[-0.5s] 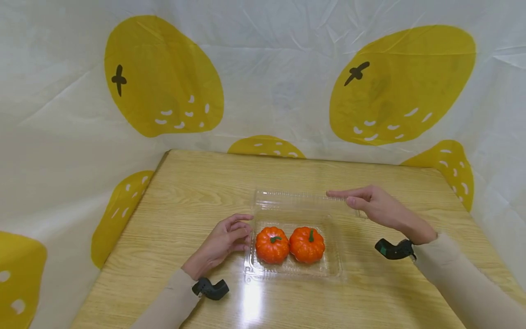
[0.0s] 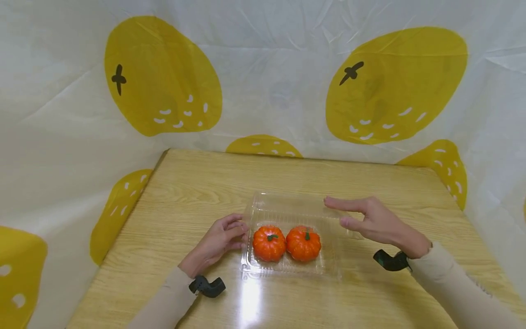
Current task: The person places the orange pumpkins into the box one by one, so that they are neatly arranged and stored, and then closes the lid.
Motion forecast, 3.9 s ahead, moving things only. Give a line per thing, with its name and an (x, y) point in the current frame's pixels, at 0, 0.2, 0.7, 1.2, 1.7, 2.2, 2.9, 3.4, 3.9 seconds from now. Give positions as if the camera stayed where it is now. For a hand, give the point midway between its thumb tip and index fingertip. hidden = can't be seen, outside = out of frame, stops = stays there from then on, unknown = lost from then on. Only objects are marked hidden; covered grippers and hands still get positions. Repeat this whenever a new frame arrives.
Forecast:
left hand: (251, 225) (253, 228) (251, 232) (250, 230) (247, 231) (248, 253) (252, 262) stops
right hand: (337, 213) (337, 220) (330, 233) (330, 241) (328, 244) (327, 244) (344, 235) (340, 270) (335, 268)

